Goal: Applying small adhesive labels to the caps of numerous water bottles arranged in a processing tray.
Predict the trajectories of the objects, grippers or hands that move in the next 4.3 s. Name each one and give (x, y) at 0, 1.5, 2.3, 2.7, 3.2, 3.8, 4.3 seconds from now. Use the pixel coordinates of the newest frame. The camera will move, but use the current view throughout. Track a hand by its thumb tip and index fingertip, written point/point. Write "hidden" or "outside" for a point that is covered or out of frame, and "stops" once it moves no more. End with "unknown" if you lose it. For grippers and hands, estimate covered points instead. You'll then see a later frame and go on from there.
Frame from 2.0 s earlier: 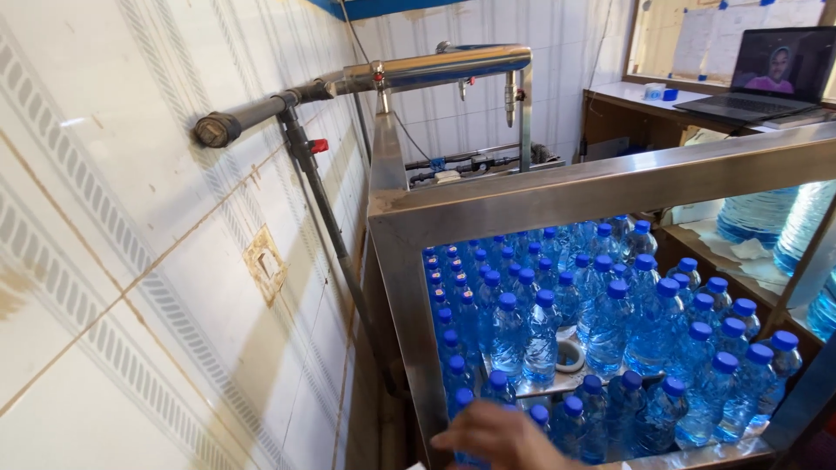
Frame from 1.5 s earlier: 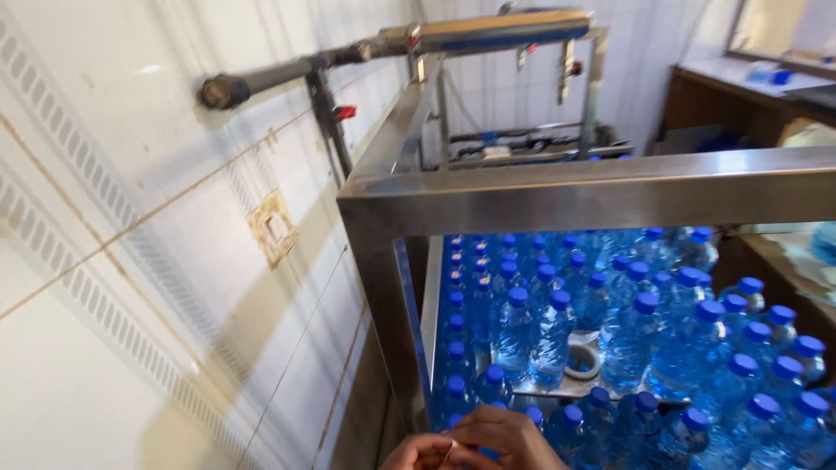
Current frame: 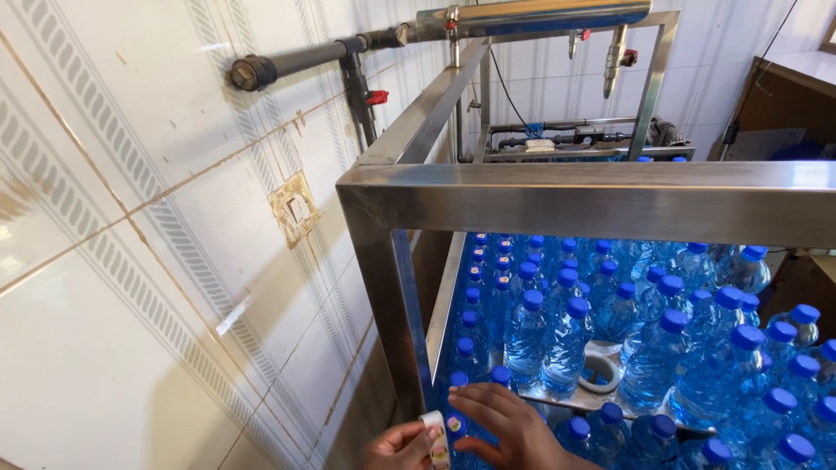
white label backing strip: (435, 437) (432, 424) (449, 427) (454, 427) (449, 428) (451, 424) (441, 417)
left hand: (438, 426)/(437, 425) (441, 425)/(435, 430) (465, 430)/(470, 420) (454, 436)/(457, 424) (450, 439)/(452, 428) (455, 427)/(451, 421) (451, 405)/(453, 412)
right hand: (456, 441)/(446, 397) (473, 389)/(449, 371) (449, 431)/(435, 409) (459, 404)/(449, 411) (476, 353)/(461, 331) (505, 366)/(459, 336) (443, 428)/(437, 402)

